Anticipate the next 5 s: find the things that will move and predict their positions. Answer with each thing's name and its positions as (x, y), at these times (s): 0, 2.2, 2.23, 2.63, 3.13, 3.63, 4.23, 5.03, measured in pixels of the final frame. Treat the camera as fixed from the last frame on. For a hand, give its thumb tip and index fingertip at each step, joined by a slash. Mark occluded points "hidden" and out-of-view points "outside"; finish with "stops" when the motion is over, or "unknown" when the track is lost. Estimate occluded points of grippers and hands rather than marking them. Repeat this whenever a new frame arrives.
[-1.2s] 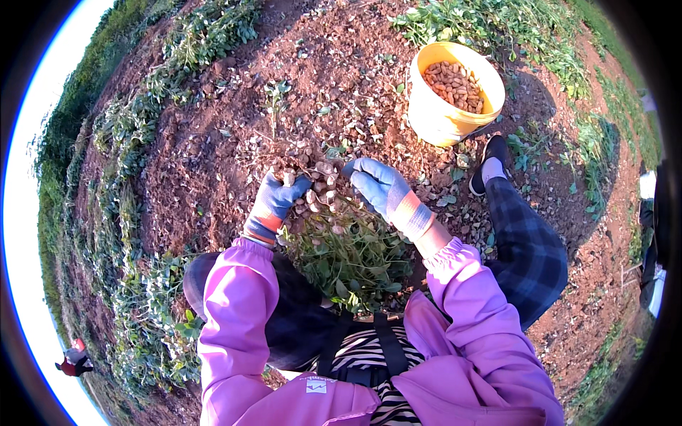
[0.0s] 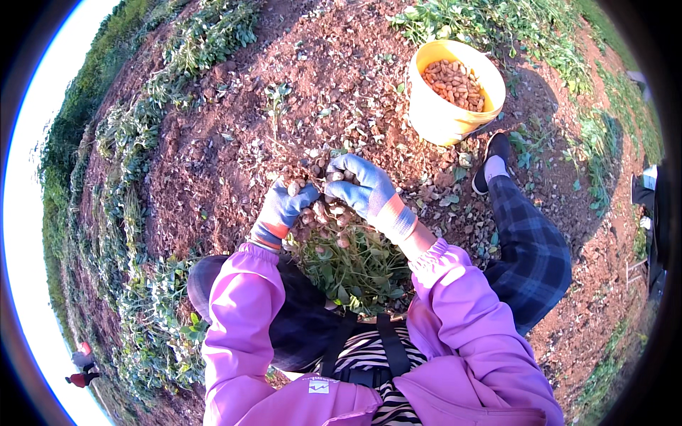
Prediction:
uprooted peanut plant with pods: (326, 222) (332, 237) (332, 238) (333, 245) (339, 248) stops
left hand: (315, 191)/(316, 180) (295, 234)/(307, 197) (297, 236)/(309, 196) (308, 249)/(329, 204) (318, 246)/(327, 198) (296, 242)/(314, 199) (299, 247)/(315, 208) (300, 243)/(320, 201)
right hand: (332, 184)/(333, 172) (366, 171)/(353, 148) (359, 185)/(343, 159) (346, 224)/(331, 199) (358, 219)/(355, 205) (396, 181)/(387, 176) (365, 204)/(350, 199) (352, 212)/(346, 187)

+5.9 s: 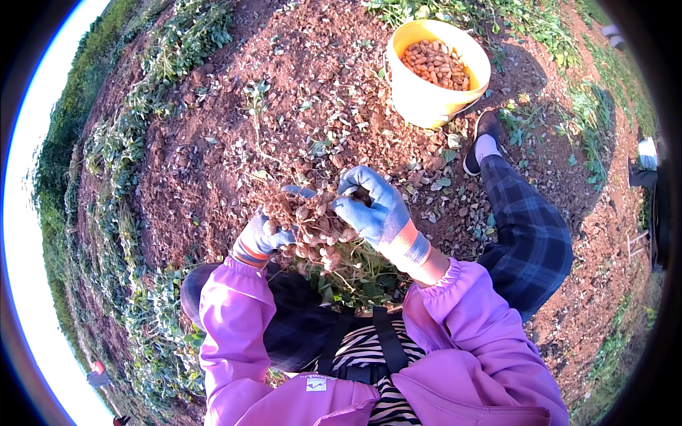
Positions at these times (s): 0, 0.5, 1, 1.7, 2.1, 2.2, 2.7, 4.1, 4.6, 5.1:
uprooted peanut plant with pods: (324, 241) (326, 239) (324, 246) (325, 236) (327, 235) (328, 236) (329, 238) (325, 257) (327, 254) (331, 248)
left hand: (297, 246)/(303, 192) (300, 242)/(311, 196) (281, 240)/(292, 205) (289, 232)/(299, 186) (294, 227)/(302, 187) (293, 230)/(302, 187) (306, 241)/(310, 189) (301, 257)/(318, 218) (293, 264)/(319, 210) (297, 248)/(314, 199)
right hand: (340, 202)/(340, 191) (368, 168)/(371, 163) (453, 23)/(457, 9) (340, 229)/(338, 206) (347, 217)/(344, 210) (342, 218)/(342, 213) (354, 213)/(348, 204) (338, 232)/(320, 208) (338, 242)/(328, 221) (339, 221)/(336, 212)

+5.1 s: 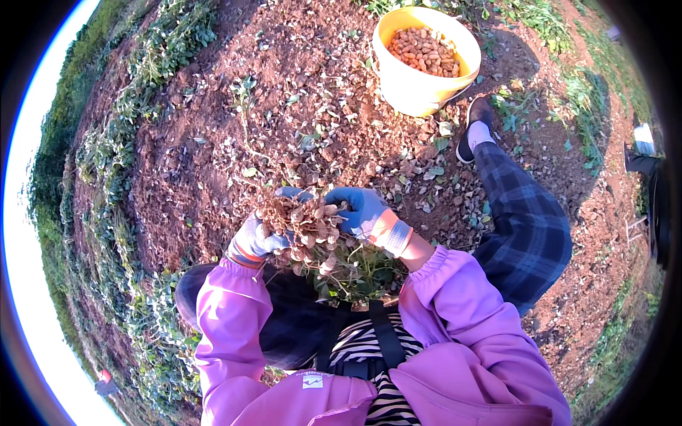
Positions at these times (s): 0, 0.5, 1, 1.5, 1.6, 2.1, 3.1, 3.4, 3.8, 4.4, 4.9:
uprooted peanut plant with pods: (323, 244) (321, 242) (316, 233) (315, 231) (316, 230) (319, 228) (322, 232) (323, 236) (331, 246) (318, 241) (317, 240)
left hand: (286, 247)/(302, 195) (277, 243)/(279, 194) (281, 225)/(288, 184) (293, 226)/(295, 183) (292, 223)/(293, 180) (292, 218)/(297, 181) (301, 224)/(300, 182) (300, 231)/(300, 187) (304, 263)/(314, 201) (284, 231)/(284, 187) (287, 230)/(287, 190)
right hand: (329, 216)/(327, 207) (401, 91)/(402, 94) (349, 161)/(336, 146) (321, 200)/(308, 180) (322, 198)/(312, 180) (331, 195)/(325, 179) (332, 197)/(318, 184) (349, 195)/(328, 182) (373, 154)/(369, 145) (346, 231)/(331, 207) (337, 244)/(321, 218)

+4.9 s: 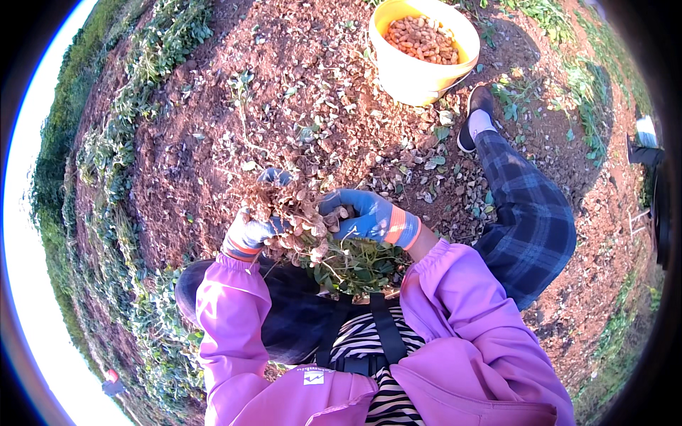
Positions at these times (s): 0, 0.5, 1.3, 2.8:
uprooted peanut plant with pods: (315, 232) (319, 228) (320, 216) (304, 210)
left hand: (285, 222)/(285, 182) (283, 220)/(291, 185) (283, 187)/(294, 183) (278, 156)/(287, 148)
right hand: (337, 236)/(320, 210) (342, 218)/(330, 201) (429, 27)/(424, 32) (311, 187)/(314, 184)

